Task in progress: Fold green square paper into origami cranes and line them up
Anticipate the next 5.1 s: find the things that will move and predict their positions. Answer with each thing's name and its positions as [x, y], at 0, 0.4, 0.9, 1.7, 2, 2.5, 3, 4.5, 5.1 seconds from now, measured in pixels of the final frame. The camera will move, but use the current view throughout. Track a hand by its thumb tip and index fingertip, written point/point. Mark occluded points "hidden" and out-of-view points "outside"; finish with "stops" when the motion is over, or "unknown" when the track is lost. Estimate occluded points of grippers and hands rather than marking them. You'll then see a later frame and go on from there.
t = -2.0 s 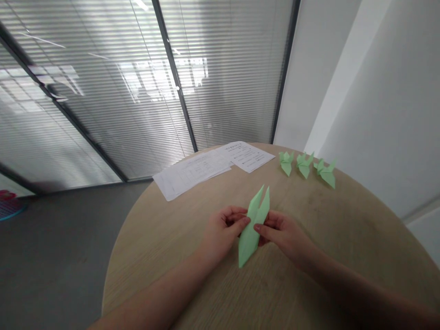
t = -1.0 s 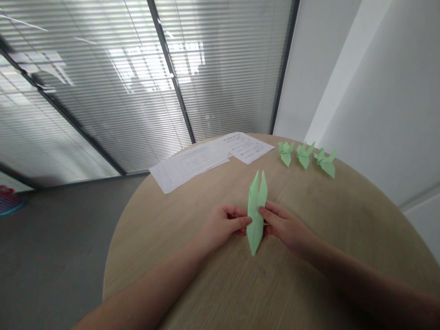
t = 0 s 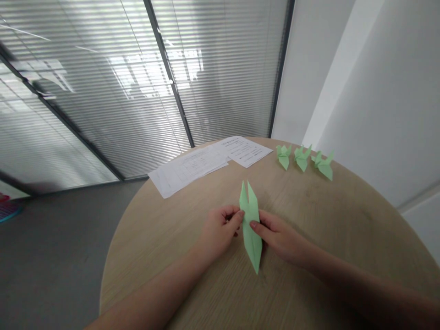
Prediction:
green origami crane: [251, 225] [249, 228] [249, 237] [252, 250] [252, 252] [252, 258] [260, 217] [249, 221] [250, 223]
left hand: [245, 213]/[244, 226] [244, 211]/[246, 224] [245, 210]/[246, 222] [247, 213]/[245, 229] [243, 210]/[250, 222] [216, 192]/[224, 196] [260, 226]/[256, 242] [246, 211]/[242, 216] [246, 213]/[247, 208]
right hand: [246, 223]/[242, 225] [244, 225]/[243, 232] [243, 231]/[246, 239] [242, 238]/[246, 245] [242, 242]/[255, 249] [243, 248]/[256, 255] [257, 208]/[259, 219] [253, 218]/[252, 206] [251, 218]/[249, 210]

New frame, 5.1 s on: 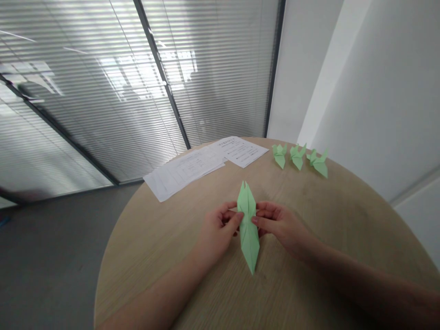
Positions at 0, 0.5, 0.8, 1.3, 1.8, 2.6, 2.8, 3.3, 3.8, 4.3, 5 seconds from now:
green origami crane: [248, 224] [247, 224] [253, 208] [250, 206] [250, 208] [247, 217] [246, 220] [249, 209] [251, 217] [250, 221] [250, 215]
left hand: [244, 215]/[245, 209] [243, 211]/[243, 221] [247, 217]/[246, 221] [244, 216]/[240, 205] [244, 220]/[245, 211] [245, 215]/[243, 227] [245, 214]/[244, 225] [244, 216]/[234, 192] [245, 224]/[254, 224] [240, 227]/[252, 229] [246, 220]/[246, 227]
right hand: [249, 219]/[247, 211] [249, 218]/[253, 228] [256, 219]/[253, 224] [249, 224]/[251, 200] [250, 223]/[250, 226] [246, 223]/[247, 232] [246, 226]/[250, 238] [248, 220]/[247, 228] [248, 222]/[244, 230] [251, 221]/[246, 229] [249, 221]/[248, 227]

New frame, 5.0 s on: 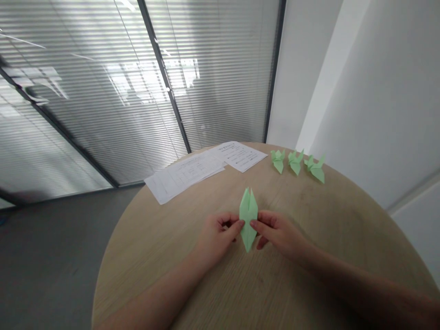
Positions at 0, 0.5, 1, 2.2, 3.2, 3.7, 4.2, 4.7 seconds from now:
left hand: [244, 223]/[245, 230] [243, 223]/[241, 204] [243, 224]/[248, 219] [242, 226]/[250, 219] [243, 229]/[251, 218] [246, 226]/[249, 215] [247, 220]/[245, 207] [245, 223]/[246, 213]
right hand: [247, 223]/[247, 230] [248, 223]/[244, 228] [251, 224]/[249, 197] [255, 226]/[250, 218] [261, 228]/[253, 217] [253, 229]/[250, 227] [252, 219]/[249, 205] [253, 217]/[246, 208]

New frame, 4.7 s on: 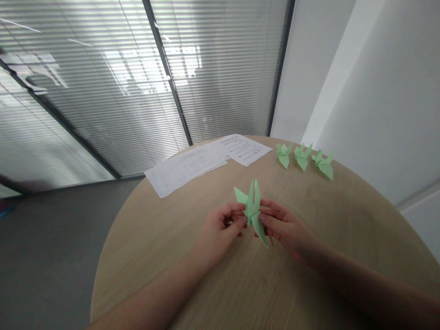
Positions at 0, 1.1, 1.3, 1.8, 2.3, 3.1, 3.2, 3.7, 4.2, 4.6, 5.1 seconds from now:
green origami crane: [253, 211] [250, 215] [247, 216] [255, 207] [252, 211] [252, 212] [257, 216] [259, 222] [255, 213] [251, 209] [254, 206]
left hand: [249, 221]/[250, 209] [245, 216]/[249, 212] [244, 212]/[244, 217] [251, 218]/[243, 197] [250, 216]/[251, 213] [253, 225]/[254, 223] [251, 223]/[251, 224] [250, 225]/[254, 226] [251, 224]/[243, 219] [252, 219]/[245, 203] [250, 219]/[249, 214]
right hand: [257, 215]/[250, 204] [257, 219]/[249, 215] [253, 226]/[245, 213] [254, 217]/[255, 212] [254, 215]/[251, 220] [255, 219]/[254, 220] [254, 222]/[252, 223] [254, 226]/[254, 223] [249, 236]/[246, 223] [256, 218]/[264, 211] [258, 221]/[256, 198]

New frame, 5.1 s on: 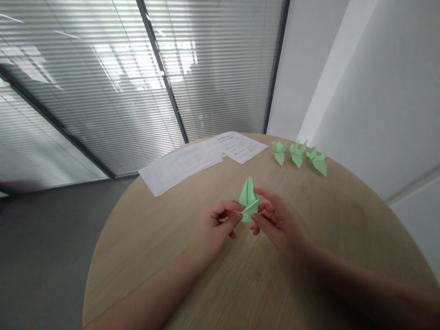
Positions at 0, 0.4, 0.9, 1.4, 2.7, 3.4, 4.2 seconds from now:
green origami crane: [249, 204] [248, 214] [247, 215] [245, 213] [246, 208] [246, 211] [247, 217]
left hand: [244, 216]/[244, 212] [242, 220]/[244, 223] [247, 217]/[243, 222] [248, 220]/[236, 212] [249, 218]/[254, 225] [240, 214]/[241, 198] [243, 218]/[242, 221]
right hand: [253, 217]/[251, 195] [254, 217]/[246, 218] [251, 218]/[247, 220] [247, 218]/[246, 217] [250, 217]/[259, 223] [251, 214]/[257, 206] [252, 219]/[249, 222]

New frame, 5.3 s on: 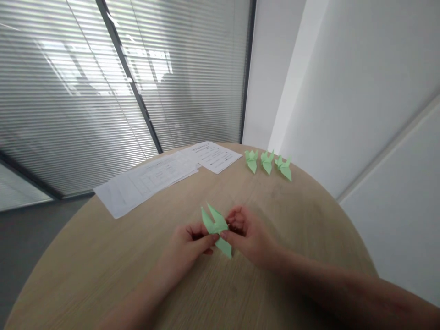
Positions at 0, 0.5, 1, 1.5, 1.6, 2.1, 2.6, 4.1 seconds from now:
green origami crane: [218, 230] [221, 233] [224, 243] [224, 252] [224, 252] [224, 256] [225, 261] [229, 231]
left hand: [221, 237]/[220, 242] [221, 234]/[218, 245] [207, 223]/[209, 208] [205, 230]/[204, 229] [205, 232]/[205, 231] [204, 226]/[208, 224] [206, 232]/[203, 234] [213, 231]/[203, 238]
right hand: [220, 236]/[224, 224] [219, 233]/[224, 239] [219, 246]/[217, 247] [221, 255]/[218, 255] [220, 255]/[218, 255] [219, 260]/[222, 258] [222, 267]/[222, 266] [223, 234]/[227, 238]

